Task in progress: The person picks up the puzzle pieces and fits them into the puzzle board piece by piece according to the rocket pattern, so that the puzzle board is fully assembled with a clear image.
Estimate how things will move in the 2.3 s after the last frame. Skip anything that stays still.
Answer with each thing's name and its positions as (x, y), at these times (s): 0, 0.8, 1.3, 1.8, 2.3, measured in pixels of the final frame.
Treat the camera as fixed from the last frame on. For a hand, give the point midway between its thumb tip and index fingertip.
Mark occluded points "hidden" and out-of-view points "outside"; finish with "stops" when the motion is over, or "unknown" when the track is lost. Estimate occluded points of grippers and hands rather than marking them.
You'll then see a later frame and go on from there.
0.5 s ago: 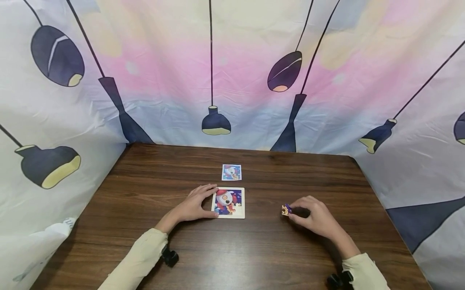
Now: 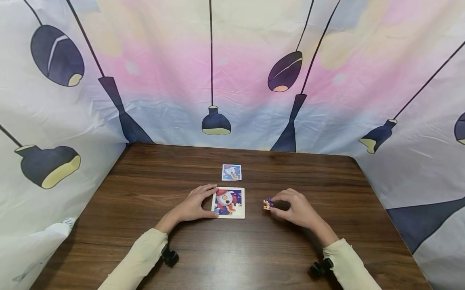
orange and blue jigsaw puzzle piece: (268, 205) (243, 207) (238, 209) (236, 209) hidden
right hand: (265, 207) (240, 210) (235, 211) (233, 212) unknown

